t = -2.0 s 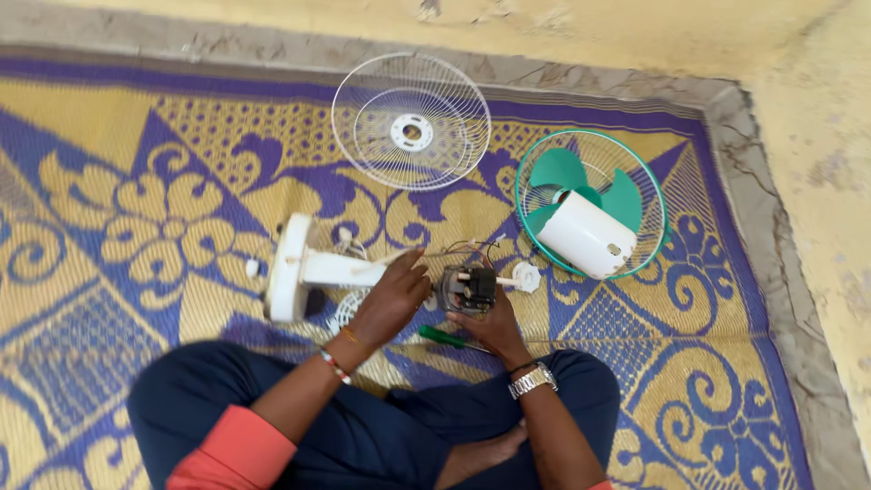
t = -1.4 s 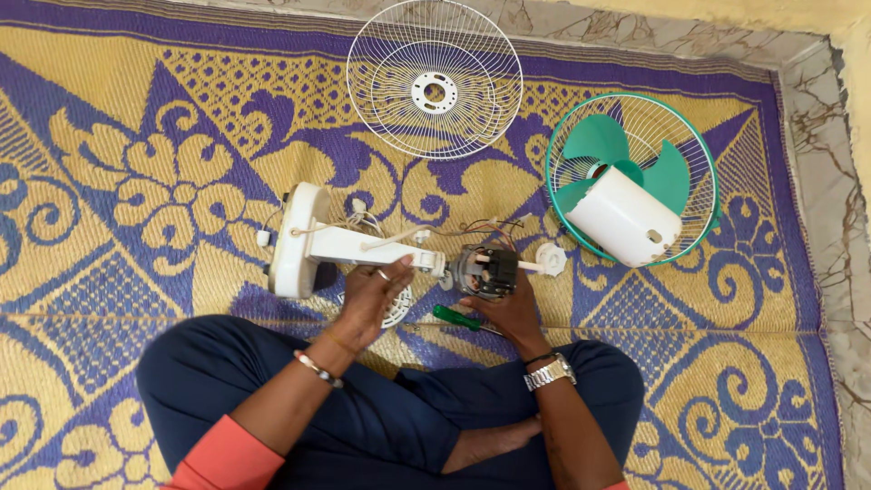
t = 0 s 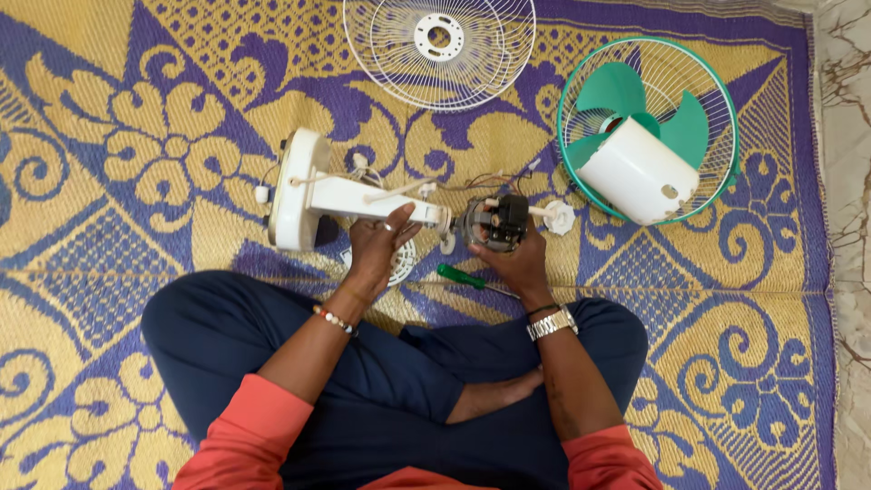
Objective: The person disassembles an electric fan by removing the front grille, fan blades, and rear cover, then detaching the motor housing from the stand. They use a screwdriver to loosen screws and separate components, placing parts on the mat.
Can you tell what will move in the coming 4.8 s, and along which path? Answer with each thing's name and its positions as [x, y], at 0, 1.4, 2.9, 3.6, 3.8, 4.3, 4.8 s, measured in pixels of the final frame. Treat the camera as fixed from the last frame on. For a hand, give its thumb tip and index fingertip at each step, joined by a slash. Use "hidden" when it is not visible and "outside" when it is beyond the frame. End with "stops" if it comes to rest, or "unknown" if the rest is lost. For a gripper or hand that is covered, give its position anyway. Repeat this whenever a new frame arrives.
metal fan motor: [497, 223] [502, 217] [505, 204] [499, 214] [498, 212] [502, 207] [506, 217]
left hand: [408, 210]/[408, 206] [384, 245]/[385, 242] [413, 227]/[428, 164] [384, 201]/[423, 157] [387, 204]/[424, 155] [385, 210]/[424, 168] [382, 202]/[415, 171]
right hand: [472, 246]/[493, 210] [475, 242]/[500, 204] [489, 233]/[523, 190] [477, 247]/[507, 201] [478, 244]/[506, 199] [479, 240]/[512, 190] [483, 249]/[515, 199]

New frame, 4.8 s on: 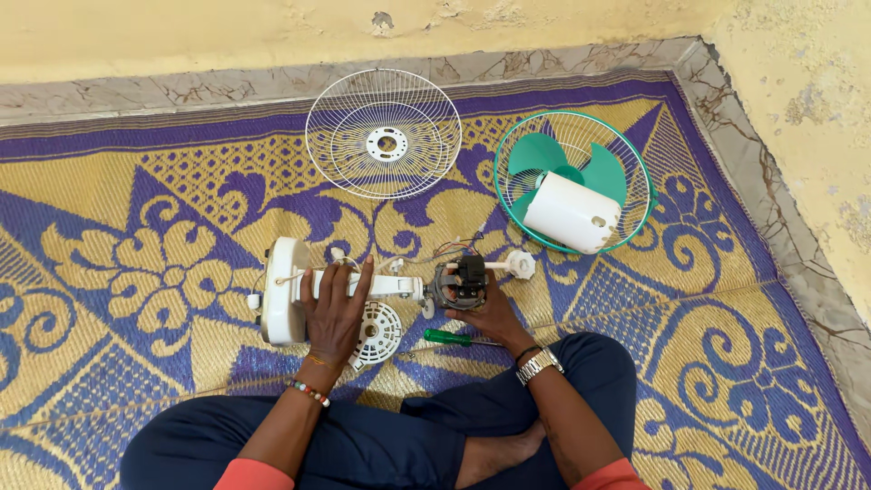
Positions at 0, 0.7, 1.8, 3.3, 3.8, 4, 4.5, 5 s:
white fan stand with base: [295, 290] [296, 286] [298, 281] [299, 270] stops
metal fan motor: [461, 283] [464, 280] [465, 273] [451, 272] stops
small white tape roll: [427, 308] [427, 308] [427, 308] [427, 308] [427, 308] [427, 308] [425, 243] [414, 251]
left hand: [346, 291]/[367, 259] [348, 282]/[362, 251] [347, 278]/[361, 252] [348, 273]/[368, 238] [407, 318]/[417, 280] [406, 301]/[419, 287] [419, 280]/[413, 271] [388, 257]/[391, 245]
right hand: [447, 315]/[468, 266] [448, 313]/[468, 272] [451, 306]/[468, 262] [453, 275]/[466, 297] [466, 270]/[477, 280] stops

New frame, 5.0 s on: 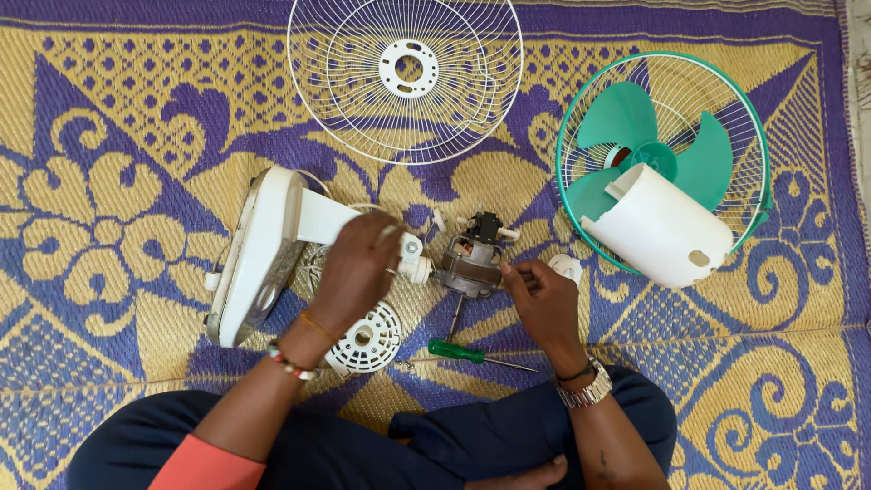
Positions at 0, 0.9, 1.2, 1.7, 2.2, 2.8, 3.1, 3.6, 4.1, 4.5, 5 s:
white fan stand with base: [278, 245] [278, 245] [278, 245] [278, 245] [278, 245] [278, 245] [278, 245] [266, 244] [261, 248] [255, 261] [253, 262]
metal fan motor: [474, 263] [461, 276] [461, 276] [461, 276] [461, 276] [461, 276] [461, 276] [460, 261] [458, 268] [450, 278] [437, 326]
green-handled screwdriver: [463, 354] [463, 354] [463, 354] [448, 362] [470, 379] [478, 393] stops
coiled white power cord: [312, 272] [373, 298] [336, 278] [337, 258] [335, 237] [342, 238] [309, 258] stops
left hand: [401, 243]/[406, 229] [378, 293]/[375, 278] [363, 311]/[354, 297] [361, 297]/[339, 293] [310, 268]/[315, 266] [332, 285]/[327, 275] [368, 287]/[365, 265] [353, 252]/[370, 211] [351, 238]/[362, 215] [348, 243]/[361, 212] [350, 254]/[354, 250]
right hand: [504, 268]/[508, 274] [462, 321]/[461, 313] [477, 309]/[477, 300] [461, 359]/[470, 339] [493, 365]/[491, 349] [472, 336]/[478, 332] [463, 333]/[470, 327] [441, 321]/[443, 322] [436, 326]/[444, 333] [446, 327]/[451, 335] [457, 304]/[479, 318]

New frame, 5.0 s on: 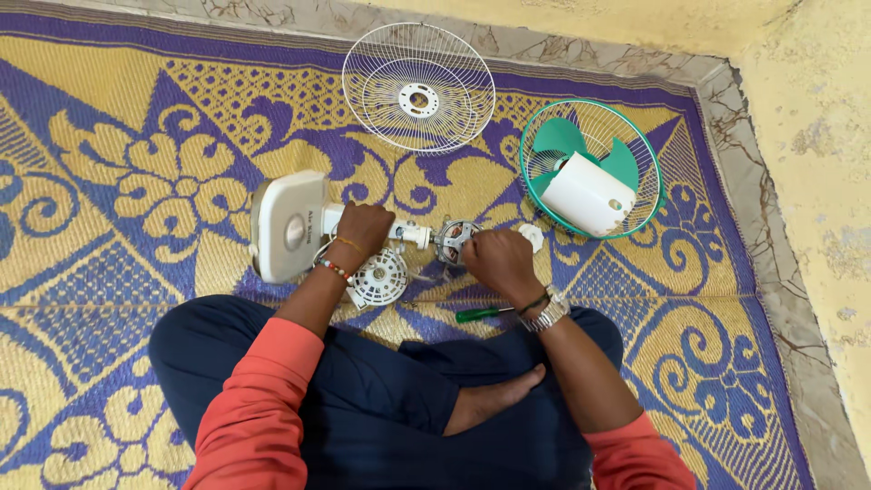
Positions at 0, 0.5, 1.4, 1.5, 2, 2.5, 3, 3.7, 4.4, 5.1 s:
white fan stand with base: [305, 225] [306, 204] [313, 205] [311, 203] [314, 207] [303, 223] [310, 229] [304, 225] stops
coiled white power cord: [331, 259] [331, 259] [331, 259] [331, 259] [331, 259] [331, 259] [331, 259] [357, 280] [350, 212] [354, 215]
left hand: [378, 230]/[381, 228] [378, 228]/[383, 228] [373, 233]/[393, 217] [373, 235]/[393, 220] [373, 246]/[396, 233] [371, 246]/[393, 219] [376, 248]/[384, 224] [390, 297]/[342, 287] [376, 250]/[355, 195] [363, 248]/[384, 219]
right hand: [469, 242]/[484, 257] [462, 225]/[478, 236] [450, 264]/[485, 219] [449, 264]/[485, 216] [454, 270]/[479, 219] [453, 271]/[476, 219] stops

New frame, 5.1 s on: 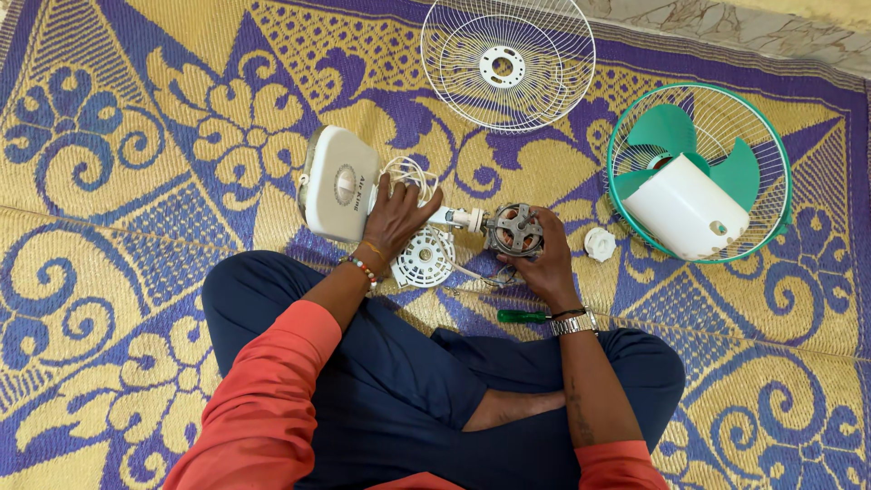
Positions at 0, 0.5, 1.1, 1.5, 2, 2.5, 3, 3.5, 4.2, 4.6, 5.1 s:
white fan stand with base: [348, 188] [361, 174] [349, 191] [349, 194] [352, 191] [354, 186] [351, 185] [350, 186] [351, 200] [349, 205] [342, 211]
left hand: [411, 216]/[437, 189] [412, 213]/[431, 201] [418, 223]/[428, 203] [411, 220]/[441, 188] [474, 254]/[474, 203] [480, 242]/[482, 213] [478, 245]/[487, 215] [479, 246]/[486, 217] [474, 242]/[490, 214] [465, 237]/[486, 214] [464, 226]/[479, 215]

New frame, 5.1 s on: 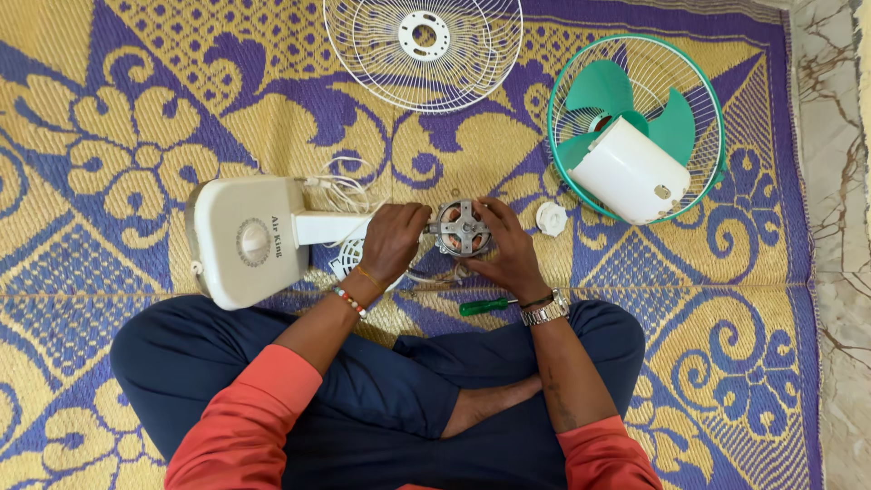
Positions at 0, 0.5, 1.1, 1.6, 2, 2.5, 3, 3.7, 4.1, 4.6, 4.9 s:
white fan stand with base: [264, 238] [271, 214] [274, 219] [282, 217] [280, 217] [279, 216] [276, 216] [276, 208] [272, 219] [277, 221] [279, 221]
left hand: [412, 221]/[425, 209] [407, 237]/[423, 197] [448, 266]/[459, 193] [455, 254]/[463, 193] [458, 252]/[465, 197] [457, 256]/[462, 203] [458, 252]/[463, 200] [448, 247]/[456, 196] [459, 247]/[457, 188] [459, 244]/[454, 199] [463, 248]/[459, 200]
right hand: [461, 260]/[476, 203] [457, 257]/[478, 202] [460, 261]/[477, 202] [501, 246]/[503, 225] [501, 243]/[498, 241] [476, 269]/[475, 273] [483, 257]/[489, 239] [480, 244]/[474, 244] [468, 254]/[465, 238] stops

